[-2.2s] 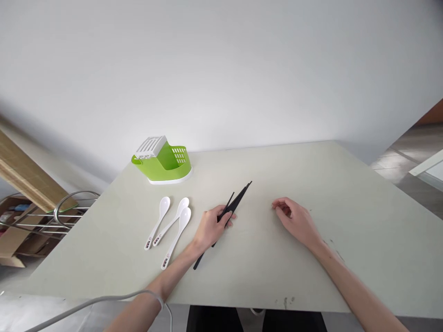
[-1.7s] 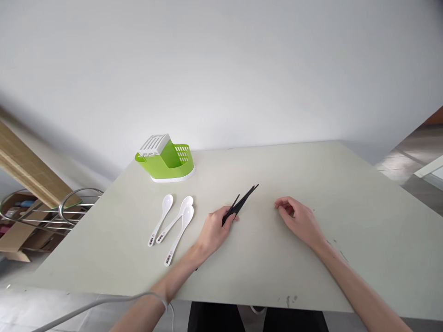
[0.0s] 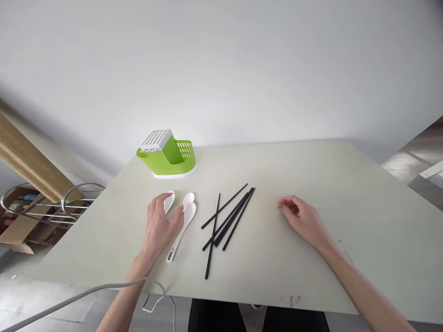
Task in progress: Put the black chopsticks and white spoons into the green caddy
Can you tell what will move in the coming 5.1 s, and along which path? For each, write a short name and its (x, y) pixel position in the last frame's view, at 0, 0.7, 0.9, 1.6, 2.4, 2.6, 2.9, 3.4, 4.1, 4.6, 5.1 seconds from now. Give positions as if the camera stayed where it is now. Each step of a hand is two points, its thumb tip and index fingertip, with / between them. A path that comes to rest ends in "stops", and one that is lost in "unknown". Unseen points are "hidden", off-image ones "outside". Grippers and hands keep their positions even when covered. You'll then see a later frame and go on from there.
three white spoons: (179, 216) (177, 214) (178, 213) (180, 212) (182, 204) (207, 199) (266, 204) (275, 207) (277, 210) (271, 215) (271, 215)
left hand: (182, 206)/(173, 195) (184, 229)/(170, 208) (181, 228)/(174, 214) (180, 224)/(173, 226) (181, 215)/(178, 227) (205, 211)/(201, 224) (258, 217)/(253, 222) (274, 218)/(265, 218) (288, 230)/(265, 217) (196, 142)/(181, 124) (177, 148)/(165, 141)
right hand: (284, 207)/(281, 207) (284, 207)/(281, 207) (284, 207)/(281, 207) (284, 207)/(281, 207) (284, 207)/(281, 207) (284, 207)/(281, 206) (289, 203)/(285, 200) (286, 197)/(285, 199) (291, 200)/(291, 202) (302, 193)/(300, 196) (302, 194)/(299, 197)

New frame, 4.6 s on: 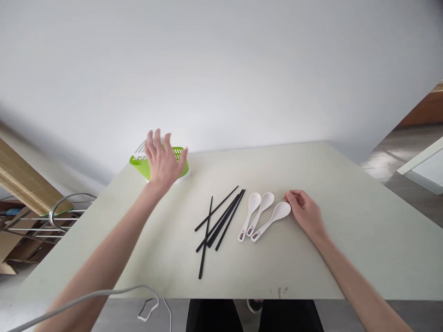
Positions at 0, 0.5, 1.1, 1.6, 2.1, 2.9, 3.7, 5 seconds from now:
green utensil caddy: (161, 163) (164, 162) (223, 156) (242, 156) stops
left hand: (187, 149)/(172, 133) (169, 156)/(157, 149) (229, 155)/(222, 140) (231, 149)/(229, 134) (188, 179)/(188, 181) (192, 182)/(192, 191) (203, 193)/(198, 205) (207, 209)/(202, 213)

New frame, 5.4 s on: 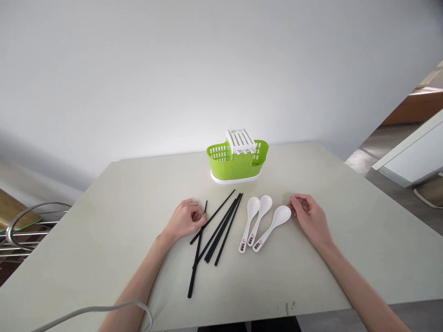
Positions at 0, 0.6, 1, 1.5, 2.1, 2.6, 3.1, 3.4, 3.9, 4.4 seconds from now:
green utensil caddy: (237, 159) (237, 159) (237, 159) (237, 159) (237, 159) (236, 160) (242, 164) stops
pair of black chopsticks: (202, 233) (202, 221) (211, 214) (208, 214) (197, 208) (188, 205) (191, 189) (198, 183) (227, 203) (250, 183)
left hand: (201, 217)/(198, 222) (212, 199)/(209, 206) (223, 194)/(218, 200) (211, 209)/(208, 212) (181, 220)/(186, 225) (174, 212)/(180, 218) (190, 198)/(188, 200) (203, 192)/(197, 189) (235, 214)/(232, 211) (238, 245)/(246, 251)
right hand: (291, 198)/(290, 199) (290, 198)/(289, 199) (290, 198)/(289, 199) (289, 197)/(288, 199) (291, 196)/(289, 198) (262, 175)/(256, 160) (262, 186)/(254, 172) (251, 182)/(244, 173) (207, 171)/(197, 191) (244, 142)/(231, 160)

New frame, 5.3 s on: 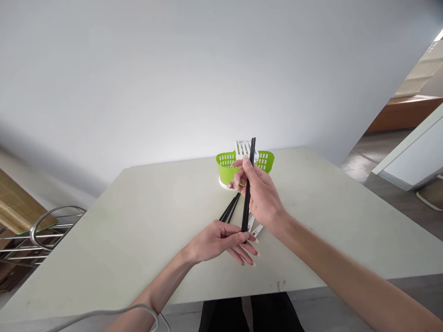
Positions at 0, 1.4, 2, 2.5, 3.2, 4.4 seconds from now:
pair of black chopsticks: (249, 185) (235, 190) (236, 125) (223, 150) (225, 152) (229, 152)
left hand: (251, 236)/(257, 249) (224, 232)/(227, 246) (186, 188)/(192, 197) (190, 191)/(196, 201) stops
right hand: (245, 156)/(235, 167) (238, 159)/(244, 170) (230, 98)/(239, 107) (217, 137)/(221, 138) (218, 139)/(221, 140) (228, 136)/(227, 128)

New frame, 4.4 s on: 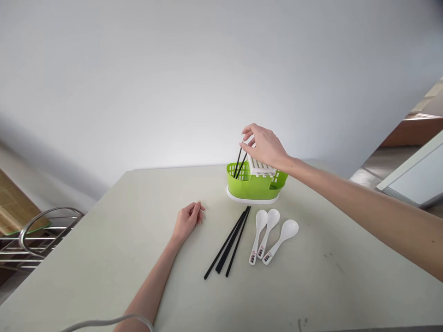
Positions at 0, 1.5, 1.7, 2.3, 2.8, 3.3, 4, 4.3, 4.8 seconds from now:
pair of black chopsticks: (237, 241) (235, 244) (235, 243) (235, 243) (236, 245) (207, 261) (220, 265) (226, 253) (220, 222)
left hand: (201, 202)/(204, 213) (203, 203)/(205, 214) (203, 203)/(205, 214) (203, 203)/(205, 214) (203, 204)/(205, 214) (205, 213)/(215, 226) (220, 220)/(217, 233) (230, 213)/(225, 225) (198, 187)/(201, 193)
right hand: (243, 145)/(242, 136) (243, 238)/(237, 238) (241, 237)/(239, 239) (241, 233)/(241, 240) (244, 236)/(244, 244) (216, 253)/(219, 265) (231, 258)/(238, 273) (237, 256)/(236, 268) (238, 234)/(228, 251)

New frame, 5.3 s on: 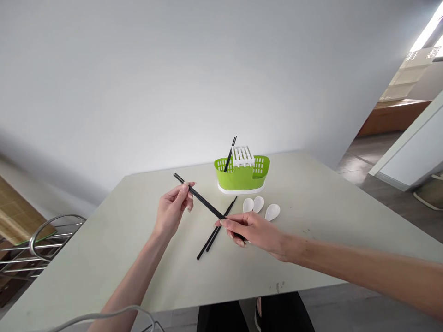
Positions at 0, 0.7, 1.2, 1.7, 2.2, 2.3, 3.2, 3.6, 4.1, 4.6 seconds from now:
pair of black chopsticks: (230, 155) (230, 155) (230, 155) (230, 155) (230, 155) (230, 155) (225, 154) (218, 154) (220, 156) (219, 159)
pair of black chopsticks: (210, 207) (190, 161) (210, 146) (215, 156) stops
left hand: (189, 184)/(192, 199) (172, 149)/(176, 156) (207, 132)/(206, 141) (214, 150)/(214, 156) (214, 148)/(206, 145) (216, 144)/(210, 140) (224, 132)/(221, 132) (216, 136)/(213, 135) (214, 140)/(210, 140) (214, 145)/(210, 145)
right hand: (220, 220)/(233, 241) (275, 197)/(272, 199) (306, 203)/(307, 208) stops

